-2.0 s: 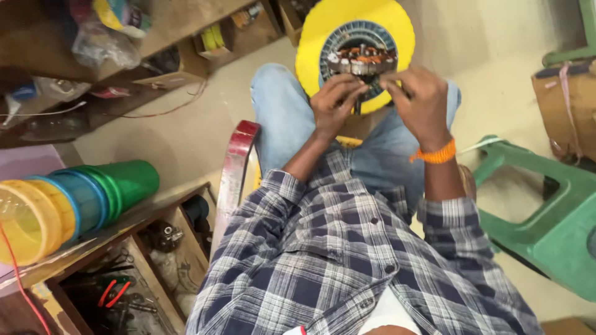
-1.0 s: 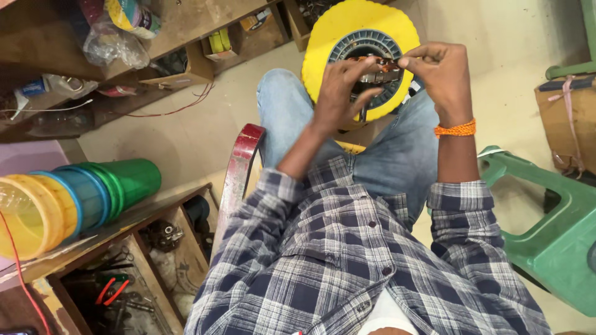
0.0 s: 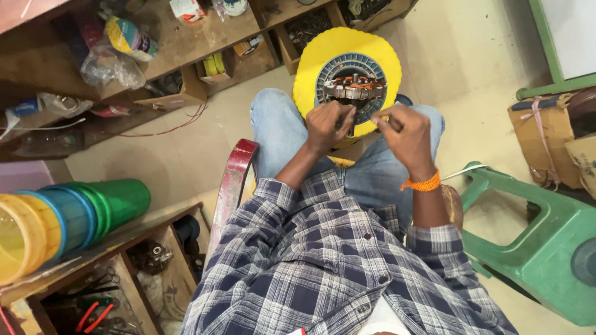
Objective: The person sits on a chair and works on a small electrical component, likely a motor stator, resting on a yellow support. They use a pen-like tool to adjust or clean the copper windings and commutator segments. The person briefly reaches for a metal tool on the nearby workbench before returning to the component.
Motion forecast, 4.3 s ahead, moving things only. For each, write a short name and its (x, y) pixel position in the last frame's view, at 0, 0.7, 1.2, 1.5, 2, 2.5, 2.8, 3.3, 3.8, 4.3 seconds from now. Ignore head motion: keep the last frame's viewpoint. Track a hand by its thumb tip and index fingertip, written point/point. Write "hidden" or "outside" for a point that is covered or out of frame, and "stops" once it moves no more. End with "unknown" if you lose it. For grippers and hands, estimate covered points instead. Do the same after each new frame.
copper-wound motor stator: (354, 88) (359, 88) (367, 86) (363, 86) stops
small dark pen-like tool: (393, 122) (394, 81) (401, 90) (405, 95) (387, 120) (392, 120) (397, 115) (405, 107) (414, 100) (381, 114)
left hand: (353, 108)/(347, 109) (367, 107)/(351, 78) (373, 102)/(375, 80) (366, 102)/(371, 79) (366, 107)/(381, 97) (365, 114)/(364, 106) (361, 101)/(362, 100) (370, 96)/(365, 98) (364, 99)/(369, 67) (364, 97)/(376, 73)
right hand: (376, 118)/(378, 115) (375, 81)/(377, 76) (383, 70)/(386, 67) (384, 93)/(389, 89) (373, 114)/(377, 112) (376, 117)/(378, 113) (375, 77)/(377, 74) (391, 68)/(393, 66) (392, 101)/(395, 99) (367, 107)/(366, 102)

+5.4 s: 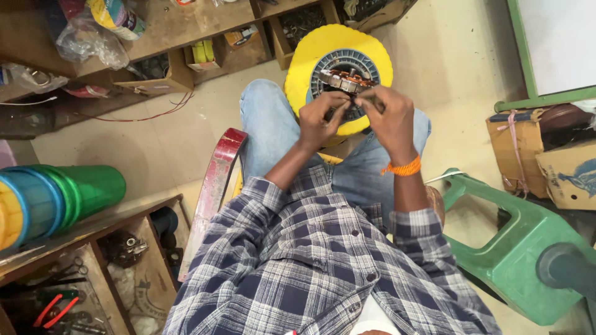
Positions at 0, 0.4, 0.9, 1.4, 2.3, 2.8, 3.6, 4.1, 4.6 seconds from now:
copper-wound motor stator: (347, 81) (346, 83) (349, 82) (357, 88) (359, 90) (360, 85) (350, 88) (349, 86) (354, 88)
small dark pen-like tool: (374, 102) hidden hidden hidden hidden hidden (388, 144) (385, 78) (380, 99)
left hand: (347, 106)/(343, 103) (346, 95)/(344, 97) (348, 96)/(346, 96) (360, 106)/(362, 79) (352, 98)/(372, 91) (352, 96)/(371, 88) (346, 119)/(348, 112) (348, 105)/(348, 104) (353, 102)/(353, 100)
right hand: (360, 102)/(366, 98) (358, 77)/(361, 79) (358, 72)/(361, 73) (376, 82)/(377, 81) (357, 117)/(359, 116) (363, 131)/(365, 131) (373, 137)/(372, 134) (368, 72)/(368, 72) (381, 67)/(386, 66)

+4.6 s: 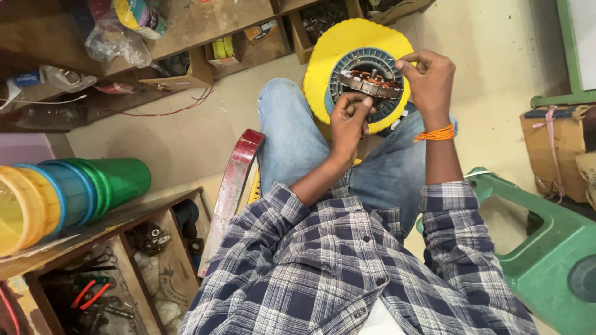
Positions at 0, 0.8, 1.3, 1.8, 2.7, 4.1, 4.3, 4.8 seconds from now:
small dark pen-like tool: (396, 97) (388, 127) (398, 136) (402, 74) (387, 123) hidden (406, 110) (389, 117)
left hand: (369, 99)/(368, 97) (369, 105)/(383, 85) (370, 116)/(370, 109) (365, 100)/(362, 103) (368, 105)/(378, 86) (369, 108)/(365, 101) (372, 101)/(380, 75) (365, 104)/(378, 96)
right hand: (398, 63)/(403, 62) (372, 119)/(374, 116) (384, 130)/(387, 128) (384, 70)/(388, 68) (372, 115)/(376, 112) (401, 94)/(404, 94) (389, 107)/(393, 106) (375, 108)/(378, 105)

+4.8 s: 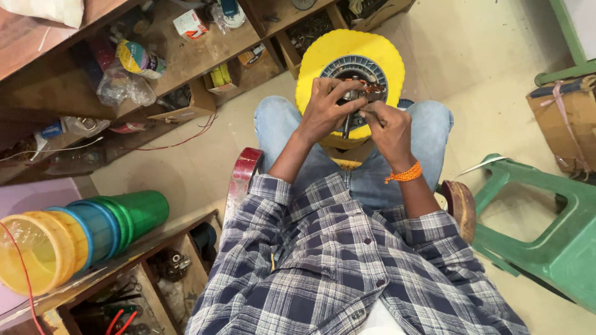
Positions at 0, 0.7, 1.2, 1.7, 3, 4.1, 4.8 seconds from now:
small dark pen-like tool: (378, 119) (384, 91) (388, 101) (392, 110) (383, 120) hidden hidden
left hand: (353, 109)/(363, 100) (353, 104)/(347, 107) (363, 109)/(355, 93) (359, 105)/(360, 79) (358, 108)/(369, 100) (359, 99)/(356, 101) (371, 104)/(367, 69)
right hand: (363, 112)/(365, 109) (367, 89)/(370, 85) (381, 81)/(384, 80) (373, 105)/(376, 100) (367, 113)/(370, 112) (366, 74)/(366, 73) (396, 92)/(397, 90)

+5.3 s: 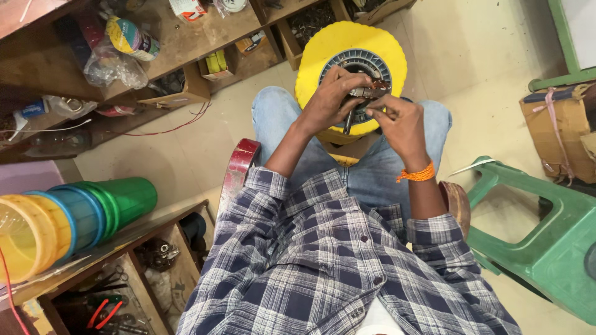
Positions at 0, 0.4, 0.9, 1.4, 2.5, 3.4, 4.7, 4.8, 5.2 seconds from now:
small dark pen-like tool: (386, 113) (382, 130) (391, 79) hidden (394, 95) (394, 111) hidden hidden (395, 109)
left hand: (364, 104)/(368, 79) (359, 111)/(363, 104) (354, 99)/(350, 102) (367, 103)/(364, 80) (353, 101)/(349, 104) (363, 103)/(366, 80) (362, 100)/(357, 101) (363, 105)/(357, 99) (366, 102)/(369, 80)
right hand: (369, 111)/(372, 107) (364, 124)/(369, 120) (373, 75)/(377, 72) (391, 90)/(393, 89) (377, 92)/(382, 88) (376, 110)/(379, 107) (384, 77)/(386, 77) (389, 82)/(391, 81) (378, 106)/(381, 102)

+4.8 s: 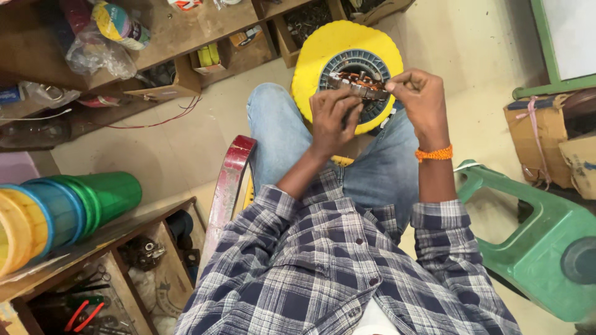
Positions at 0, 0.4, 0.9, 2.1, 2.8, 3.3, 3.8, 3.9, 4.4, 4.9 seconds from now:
small dark pen-like tool: hidden (392, 111) (374, 124) hidden (378, 121) (398, 109) (392, 113) (391, 114) (385, 117) (380, 124)
left hand: (360, 106)/(354, 100) (363, 103)/(367, 81) (356, 110)/(366, 101) (363, 107)/(357, 91) (356, 111)/(366, 102) (354, 104)/(349, 107) (358, 96)/(354, 99) (360, 101)/(354, 94) (365, 105)/(375, 85) (354, 117)/(363, 107)
right hand: (386, 84)/(388, 83) (374, 107)/(378, 104) (360, 117)/(363, 113) (381, 77)/(385, 77) (362, 115)/(367, 112) (381, 104)/(384, 101) (382, 75)/(386, 71) (392, 82)/(393, 80) (369, 113)/(371, 107) (365, 118)/(369, 116)

